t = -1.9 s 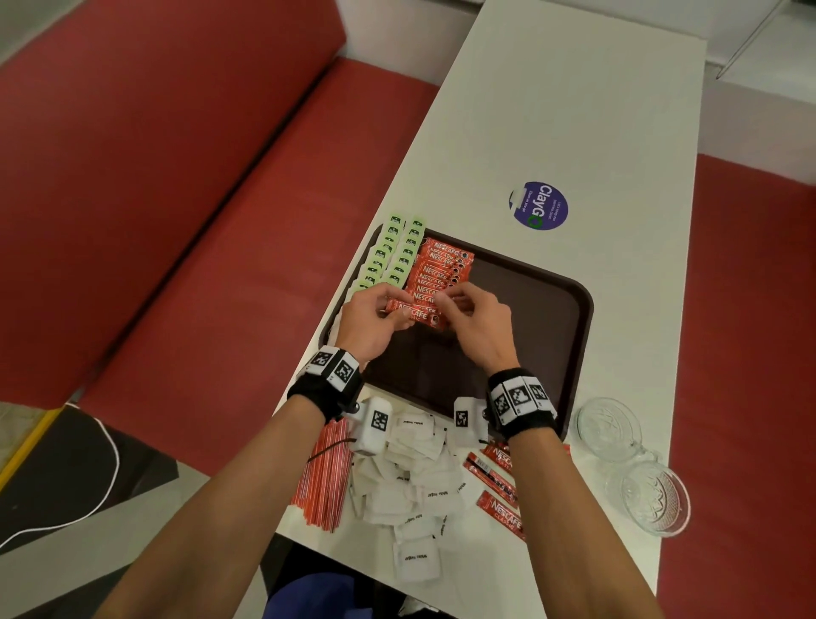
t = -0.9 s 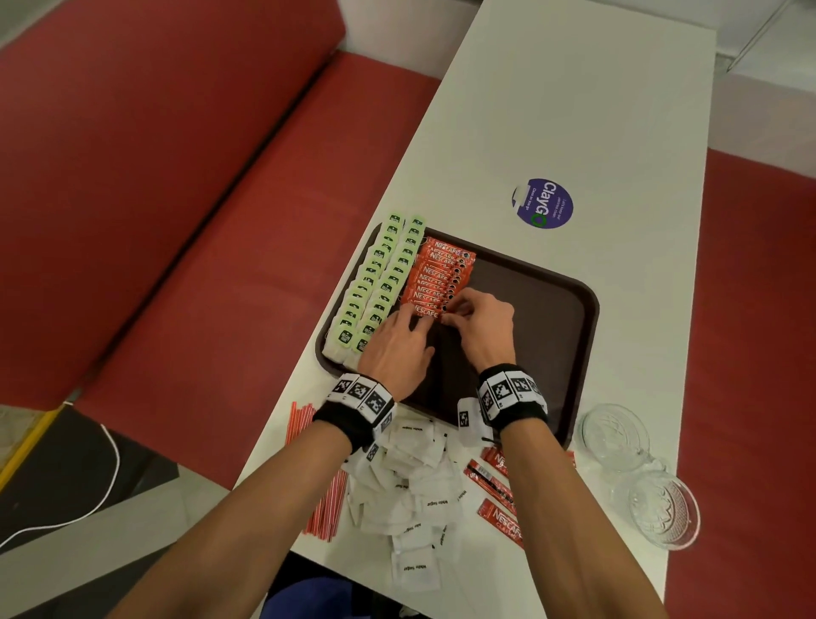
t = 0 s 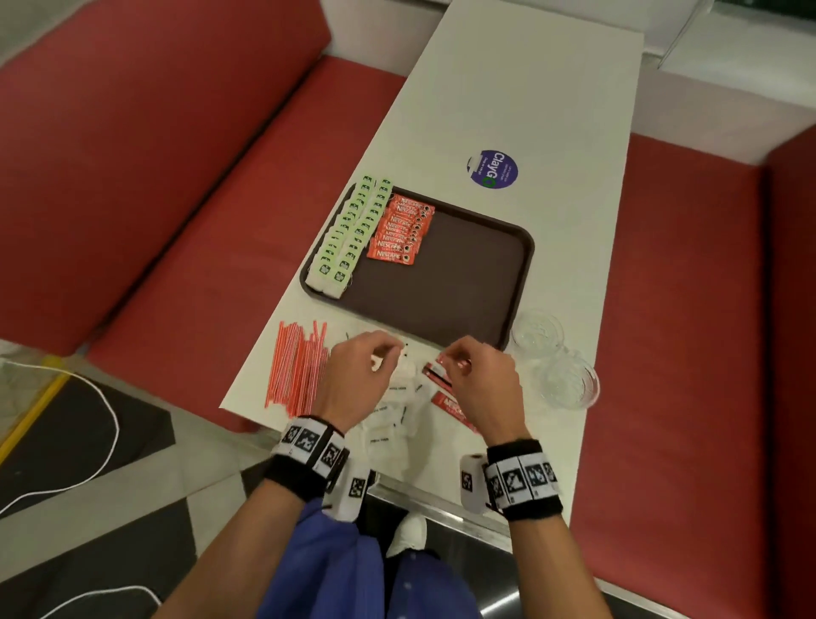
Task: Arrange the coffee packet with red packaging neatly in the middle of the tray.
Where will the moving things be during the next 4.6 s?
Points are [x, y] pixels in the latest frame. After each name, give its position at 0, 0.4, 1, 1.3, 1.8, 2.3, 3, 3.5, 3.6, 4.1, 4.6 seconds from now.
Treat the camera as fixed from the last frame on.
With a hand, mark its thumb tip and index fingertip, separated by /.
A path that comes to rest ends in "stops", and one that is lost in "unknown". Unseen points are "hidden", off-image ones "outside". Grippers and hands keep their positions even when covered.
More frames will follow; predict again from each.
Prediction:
red Nescafe coffee stick: [451, 408] [448, 404] [442, 395] [438, 390] [403, 334] [364, 279] [384, 256] [380, 250] [380, 250] [380, 250] hidden
red Nescafe coffee stick: [436, 376] [436, 376] [453, 403] [445, 391] [408, 336] [358, 277] [330, 280] [346, 264] [356, 267] [378, 258] [387, 258]
left hand: [396, 349]/[402, 347] [388, 430]/[397, 428] [416, 429]/[425, 428] [439, 400]/[434, 404] [369, 325]/[379, 335] [352, 264]/[351, 282] [327, 258]/[338, 257] [340, 258]/[340, 259] [347, 262]/[348, 264] [361, 255]/[360, 251] [376, 257]/[378, 255]
right hand: [448, 358]/[446, 355] [453, 413]/[458, 397] [458, 425]/[472, 421] [448, 420]/[458, 421] [412, 347]/[432, 341] [377, 288]/[384, 289] [403, 260]/[399, 256] [356, 266]/[361, 268] [367, 273]/[371, 275] [397, 269]/[396, 262] [394, 267]/[401, 255]

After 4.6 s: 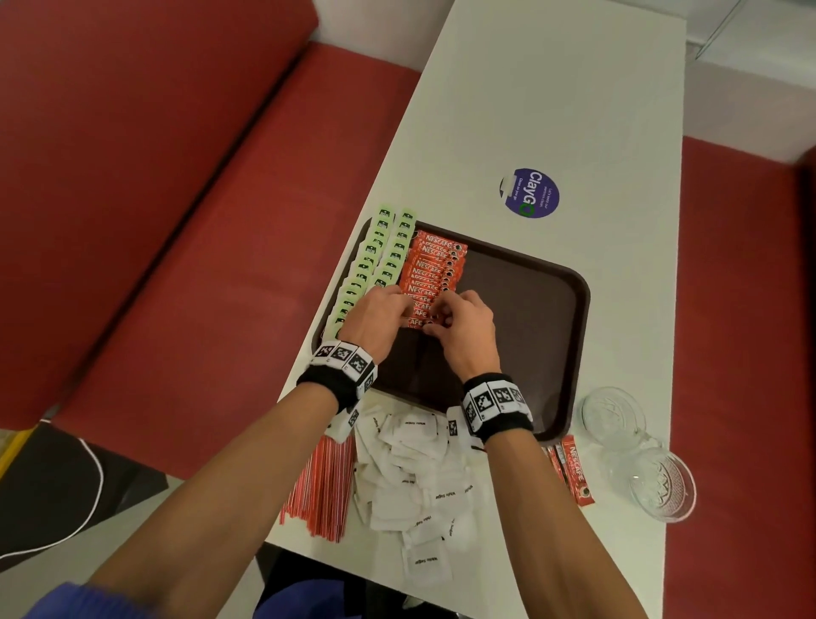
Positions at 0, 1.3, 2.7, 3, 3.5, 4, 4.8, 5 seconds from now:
red Nescafe coffee stick: [418, 322] [418, 324] [420, 345] [420, 345] [420, 345] [420, 345] hidden hidden
red Nescafe coffee stick: hidden hidden [533, 484] [582, 538] [568, 537] [482, 474] [410, 332] [408, 339]
red Nescafe coffee stick: hidden hidden [527, 473] [538, 534] [507, 510] [421, 436] [381, 350] [391, 358]
left hand: [403, 318]/[405, 314] [403, 319]/[412, 314] [531, 572]/[529, 574] [566, 529]/[569, 539] [539, 528]/[567, 527] [450, 451]/[471, 439] [368, 361]/[369, 374] [375, 363]/[379, 368]
right hand: [426, 328]/[434, 314] [420, 290]/[412, 284] [561, 517]/[553, 513] [587, 550]/[566, 555] [540, 553]/[536, 521] [505, 499]/[506, 484] [430, 334]/[436, 340] [436, 324]/[443, 333]

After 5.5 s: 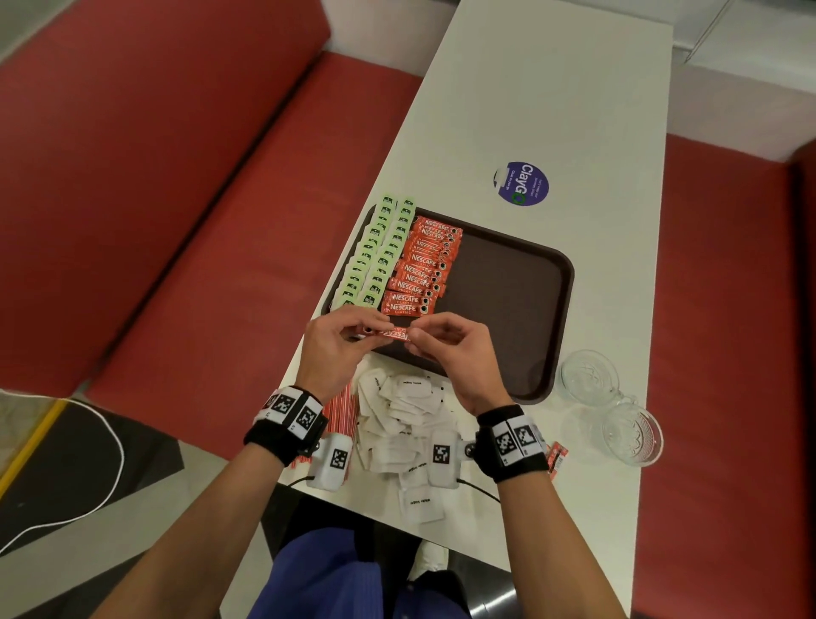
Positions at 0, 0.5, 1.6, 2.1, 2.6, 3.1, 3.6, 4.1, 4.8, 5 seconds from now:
red Nescafe coffee stick: [394, 333] [407, 335] [411, 314] [417, 318] [408, 319] stops
red Nescafe coffee stick: [556, 457] [556, 457] [556, 457] [556, 457] [556, 457] [556, 457] [556, 457] [556, 457] [564, 487] [567, 484]
red Nescafe coffee stick: hidden hidden [526, 436] [526, 436] [526, 436] [526, 436] [526, 436] [526, 436] [537, 464] [533, 460]
left hand: [390, 341]/[387, 325] [407, 360]/[406, 341] [403, 318]/[406, 306] [402, 320]/[409, 310] [401, 319]/[405, 314] [400, 320]/[405, 311] [409, 345]/[413, 337] [490, 479]/[499, 469] [499, 470]/[511, 452] [503, 478]/[511, 459]
right hand: [414, 334]/[415, 329] [418, 322]/[432, 309] [437, 313]/[434, 315] [442, 275]/[443, 267] [417, 263]/[428, 238] [419, 263]/[428, 234] [461, 310]/[465, 291] [540, 487]/[544, 451] [573, 508]/[583, 515] [574, 506]/[584, 497]

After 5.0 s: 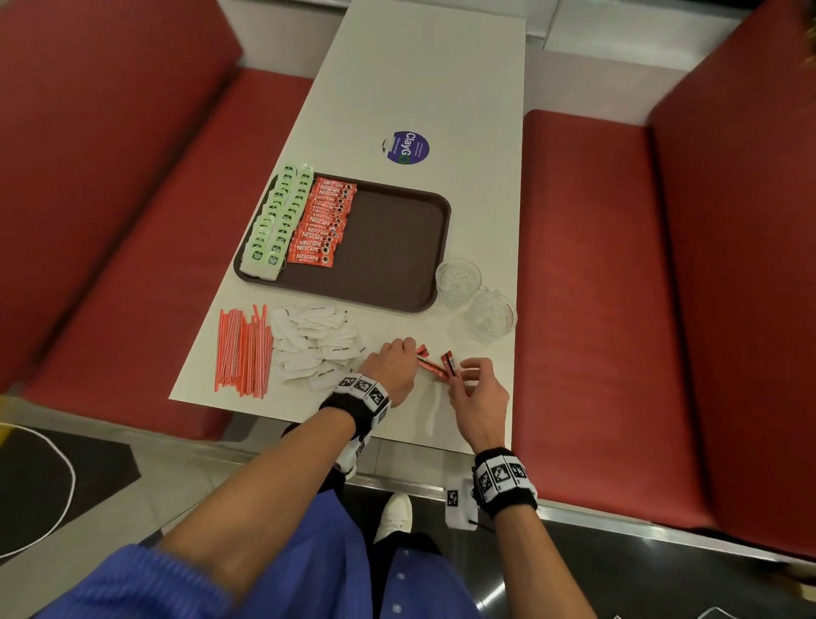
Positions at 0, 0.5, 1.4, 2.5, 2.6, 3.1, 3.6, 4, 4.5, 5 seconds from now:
red Nescafe coffee stick: [450, 365] [421, 352] [338, 246] [291, 250] [289, 252] [307, 258] [292, 261] [298, 258] hidden hidden
red Nescafe coffee stick: [433, 369] [415, 354] [342, 268] [294, 264] [290, 268] [261, 268] [274, 274] [301, 271] [305, 265] [298, 257]
red Nescafe coffee stick: [421, 351] [404, 346] [304, 258] [239, 236] [236, 238] [209, 258] [226, 255] [237, 262] [257, 253] [273, 255]
left hand: [397, 369]/[405, 355] [395, 347]/[384, 352] [338, 257]/[337, 257] [276, 250]/[273, 242] [273, 253]/[269, 247] [235, 266]/[232, 248] [249, 268]/[246, 259] [256, 269]/[259, 275] [255, 266]/[254, 274] [274, 266]/[270, 265]
right hand: [455, 379]/[460, 368] [418, 361]/[430, 363] [351, 271]/[360, 267] [307, 272]/[311, 257] [306, 272]/[309, 262] [327, 262]/[325, 257] [298, 247]/[306, 249] [315, 270]/[318, 267] [317, 266]/[321, 265] [311, 243]/[319, 254]

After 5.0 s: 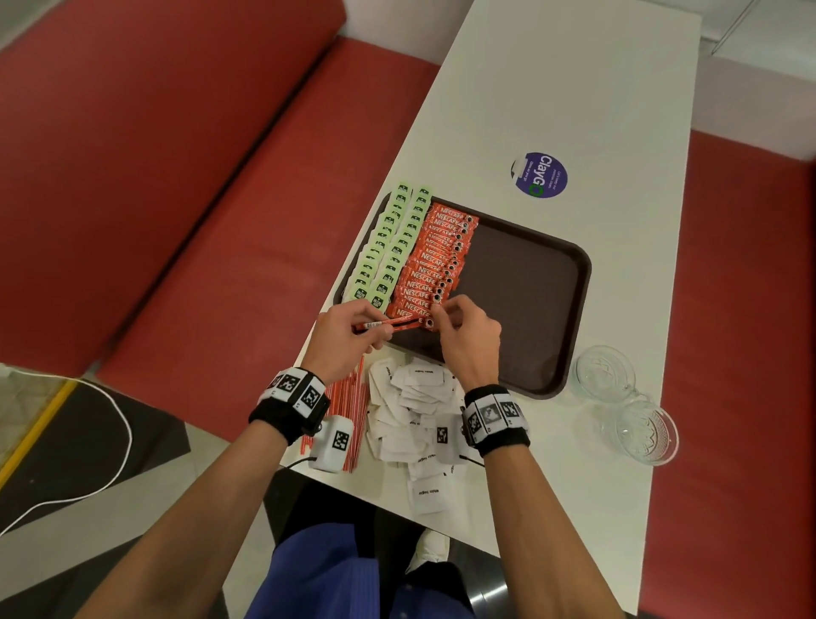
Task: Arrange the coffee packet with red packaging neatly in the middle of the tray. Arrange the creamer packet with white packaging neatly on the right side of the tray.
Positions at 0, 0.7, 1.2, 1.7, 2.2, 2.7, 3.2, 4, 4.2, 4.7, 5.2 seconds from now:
red Nescafe coffee stick: [396, 323] [415, 341] [420, 327] [424, 328] [412, 328] stops
white creamer packet: hidden hidden hidden hidden hidden hidden hidden hidden [432, 378] [452, 378] [447, 381]
white creamer packet: hidden hidden hidden hidden hidden hidden hidden hidden hidden [428, 373] [413, 379]
white creamer packet: hidden hidden hidden hidden hidden hidden hidden hidden hidden [423, 374] [404, 380]
left hand: [391, 327]/[385, 325] [395, 338]/[397, 323] [407, 329]/[408, 322] [409, 329]/[414, 320] [407, 329]/[411, 323] [404, 327]/[407, 320] [372, 393]/[378, 380] [422, 384]/[422, 375] [423, 383]/[424, 371] [444, 369]/[438, 366] [430, 375]/[434, 372]
right hand: [435, 303]/[439, 314] [434, 349]/[440, 341] [435, 330]/[433, 330] [441, 320]/[445, 316] [440, 265]/[440, 242] [434, 262]/[431, 243] [465, 368]/[459, 360] [444, 393]/[448, 392] [445, 381]/[447, 384] [443, 382]/[458, 378] [466, 401]/[468, 398]

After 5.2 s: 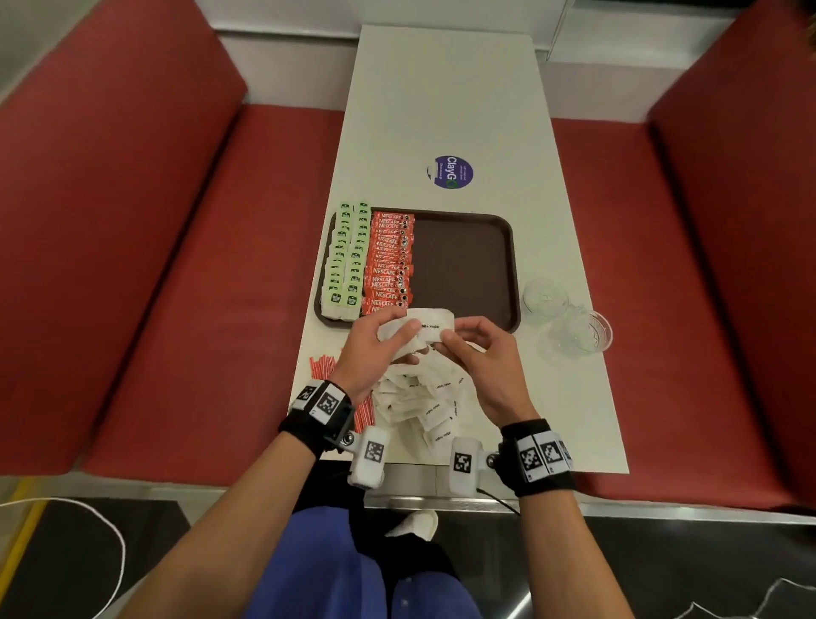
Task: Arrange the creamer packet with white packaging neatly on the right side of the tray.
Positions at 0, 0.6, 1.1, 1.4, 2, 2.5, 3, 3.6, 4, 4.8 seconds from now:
white creamer packet: [430, 324] [427, 275] [431, 214] [432, 219] [425, 211] [426, 203] stops
white creamer packet: [422, 327] [421, 270] [414, 239] [393, 233] [397, 224] [434, 216] [454, 215] [449, 188] stops
white creamer packet: [403, 331] [401, 279] [390, 248] [370, 246] [371, 241] [380, 241] [379, 249] [398, 240] [407, 237] [455, 225]
white creamer packet: [396, 333] [395, 281] [383, 250] [365, 249] [367, 243] [377, 243] [376, 251] [394, 243] [401, 237] [388, 247]
left hand: [416, 321]/[417, 321] [423, 277]/[415, 259] [411, 250]/[403, 234] [383, 247]/[378, 236] [387, 239]/[382, 232] [392, 241]/[386, 234] [383, 262]/[373, 230] [400, 248]/[389, 237] [403, 242]/[398, 238] [389, 250]/[385, 248]
right hand: [448, 332]/[449, 333] [445, 269]/[452, 259] [444, 208]/[450, 206] [439, 215]/[437, 209] [428, 200]/[434, 195] [441, 228]/[446, 225] [460, 224]/[470, 218] [409, 231]/[407, 238] [417, 236]/[422, 240] [458, 227]/[469, 221]

